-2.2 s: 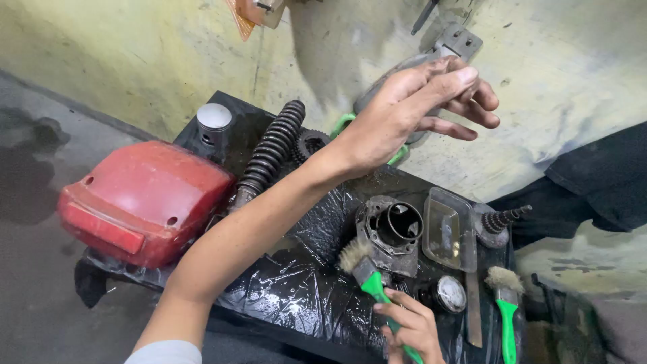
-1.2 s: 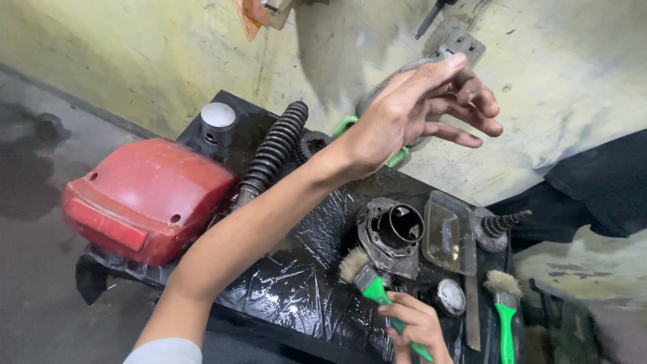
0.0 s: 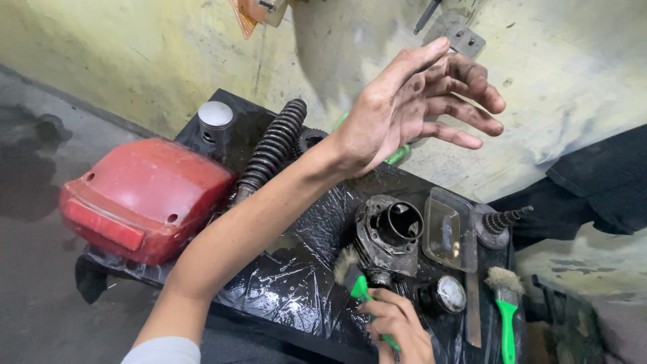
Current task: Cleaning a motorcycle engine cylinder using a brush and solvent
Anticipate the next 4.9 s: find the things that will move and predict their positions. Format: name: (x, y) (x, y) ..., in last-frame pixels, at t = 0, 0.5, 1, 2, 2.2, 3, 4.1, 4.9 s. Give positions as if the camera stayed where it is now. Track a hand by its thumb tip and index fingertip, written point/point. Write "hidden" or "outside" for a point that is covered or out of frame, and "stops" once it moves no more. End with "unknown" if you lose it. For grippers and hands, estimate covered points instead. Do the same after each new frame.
green-handled paintbrush: (362, 291) (366, 289) (372, 289) (366, 284) (365, 261) (376, 213) (411, 196) (407, 205)
left hand: (437, 45)/(484, 94) (437, 43)/(484, 92) (440, 45)/(486, 97) (443, 51)/(482, 96) (448, 52)/(477, 102) (374, 58)/(448, 71) (400, 9)/(411, 58) outside/(430, 69)
right hand: (375, 318)/(377, 340) (366, 321)/(379, 334) (373, 324)/(379, 336) (387, 325)/(369, 326) (383, 303)/(365, 309) (385, 210)/(387, 208) (425, 190)/(431, 189) (421, 211)/(419, 205)

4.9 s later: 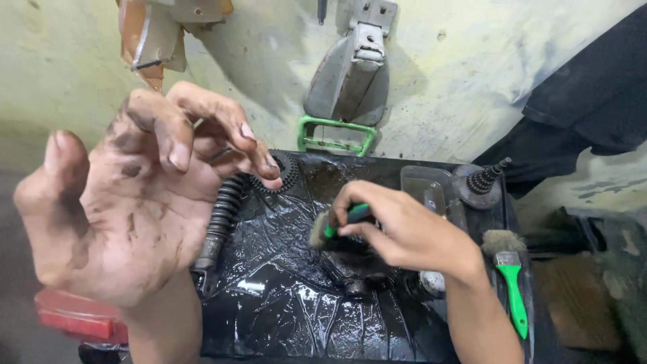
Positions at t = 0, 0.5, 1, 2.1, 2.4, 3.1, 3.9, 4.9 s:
green-handled paintbrush: (334, 225) (363, 271) (399, 278) (425, 284) (429, 275) (434, 247) (405, 308) (406, 298)
left hand: (63, 141)/(174, 172) (10, 170)/(146, 197) (23, 168)/(158, 194) (64, 151)/(160, 181) (92, 168)/(146, 187) (110, 154)/(174, 183) (117, 159)/(173, 174) (110, 199)/(142, 192)
right hand: (351, 226)/(344, 223) (385, 286)/(382, 295) (415, 300)/(425, 302) (446, 304)/(459, 322) (456, 293)/(472, 307) (456, 267)/(471, 285) (437, 332)/(455, 344) (432, 320)/(442, 349)

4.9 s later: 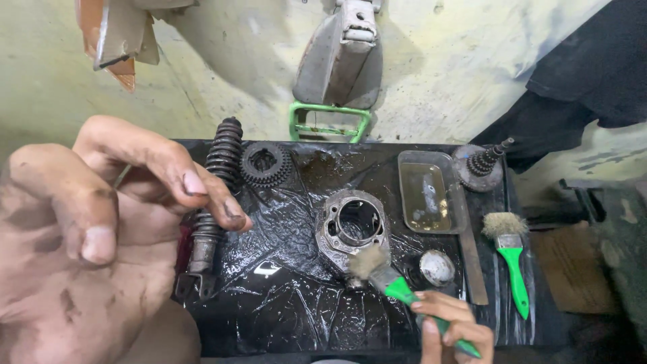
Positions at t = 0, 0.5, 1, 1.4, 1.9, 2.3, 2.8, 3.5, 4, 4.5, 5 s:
green-handled paintbrush: (406, 294) (363, 297) (405, 295) (422, 285) (395, 300) (356, 298) (390, 302) (440, 267) (442, 262) (432, 250) (437, 218)
left hand: (8, 310)/(92, 241) outside/(93, 251) outside/(90, 251) (37, 250)/(114, 244) (75, 261)/(119, 228) (66, 248)/(106, 253) (55, 273)/(165, 191) (31, 265)/(126, 219) (31, 287)/(171, 217) outside/(141, 200) outside/(147, 200)
right hand: (434, 317)/(445, 345) (382, 316)/(393, 354) (435, 317)/(449, 336) (452, 304)/(466, 328) (425, 324)/(433, 346) (376, 326)/(379, 360) (419, 322)/(432, 342) (474, 279)/(494, 299) (479, 274)/(499, 284) (467, 241)/(475, 230) (471, 217)/(488, 211)

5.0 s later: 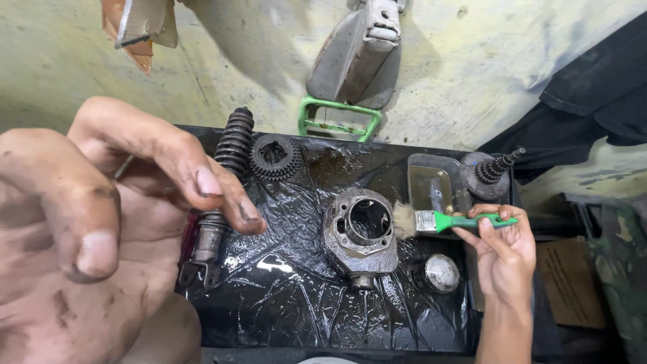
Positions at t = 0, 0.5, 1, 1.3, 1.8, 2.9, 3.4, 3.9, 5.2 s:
green-handled paintbrush: (448, 221) (440, 263) (389, 263) (418, 275) (380, 280) (401, 286) (414, 289) (427, 284) (412, 287)
left hand: (84, 276)/(193, 179) (91, 229)/(191, 177) (108, 258)/(192, 174) (81, 248)/(212, 190) (92, 240)/(186, 171) (74, 200)/(168, 197) (121, 240)/(202, 169) (78, 269)/(202, 194) (103, 205)/(199, 195)
right hand: (482, 222)/(499, 218) (478, 255)/(493, 251) (425, 263)/(443, 265) (454, 278)/(475, 284) (397, 297)/(415, 313) (429, 304)/(449, 322) (446, 301)/(462, 324) (463, 296)/(478, 314) (447, 299)/(465, 317)

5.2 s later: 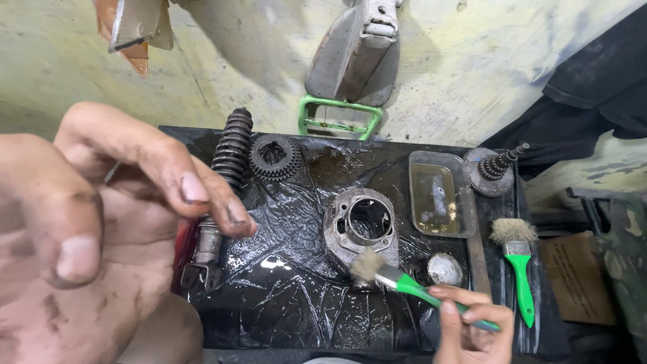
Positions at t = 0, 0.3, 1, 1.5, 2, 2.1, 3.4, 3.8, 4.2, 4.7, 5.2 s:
green-handled paintbrush: (413, 287) (382, 273) (430, 288) (363, 264) (404, 276) (385, 266) (434, 280) (423, 284) (389, 269) (392, 274) (479, 203)
left hand: (69, 220)/(188, 200) (71, 233)/(177, 192) (40, 261)/(179, 185) (66, 209)/(167, 196) (25, 231)/(150, 193) (53, 213)/(165, 197) (45, 235)/(182, 195) (66, 253)/(156, 192) (67, 259)/(121, 242) (81, 292)/(150, 212) (42, 291)/(113, 246)
right hand: (449, 300)/(467, 318) (408, 290)/(424, 304) (463, 302)/(483, 321) (387, 280)/(401, 293) (433, 288)/(448, 297) (411, 286)/(424, 293) (472, 295)/(493, 309) (453, 291)/(470, 306) (417, 283)/(433, 295) (420, 289)/(435, 296) (497, 212)/(519, 204)

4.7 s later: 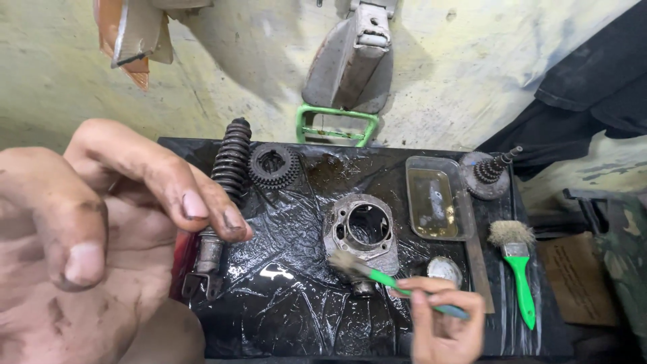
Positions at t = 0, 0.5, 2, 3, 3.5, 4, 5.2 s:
green-handled paintbrush: (388, 280) (471, 207) (416, 270) (456, 262) (451, 260) (449, 263) (385, 272)
left hand: (82, 301)/(146, 226) (46, 300)/(111, 259) (103, 225)/(159, 222) (66, 260)/(125, 256) (81, 255)/(172, 209) (83, 269)/(173, 211) (102, 240)/(167, 215)
right hand: (416, 294)/(432, 300) (489, 214)/(509, 206) (437, 283)/(455, 282) (484, 267)/(513, 269) (478, 266)/(505, 269) (479, 271)/(504, 270) (410, 297)/(415, 296)

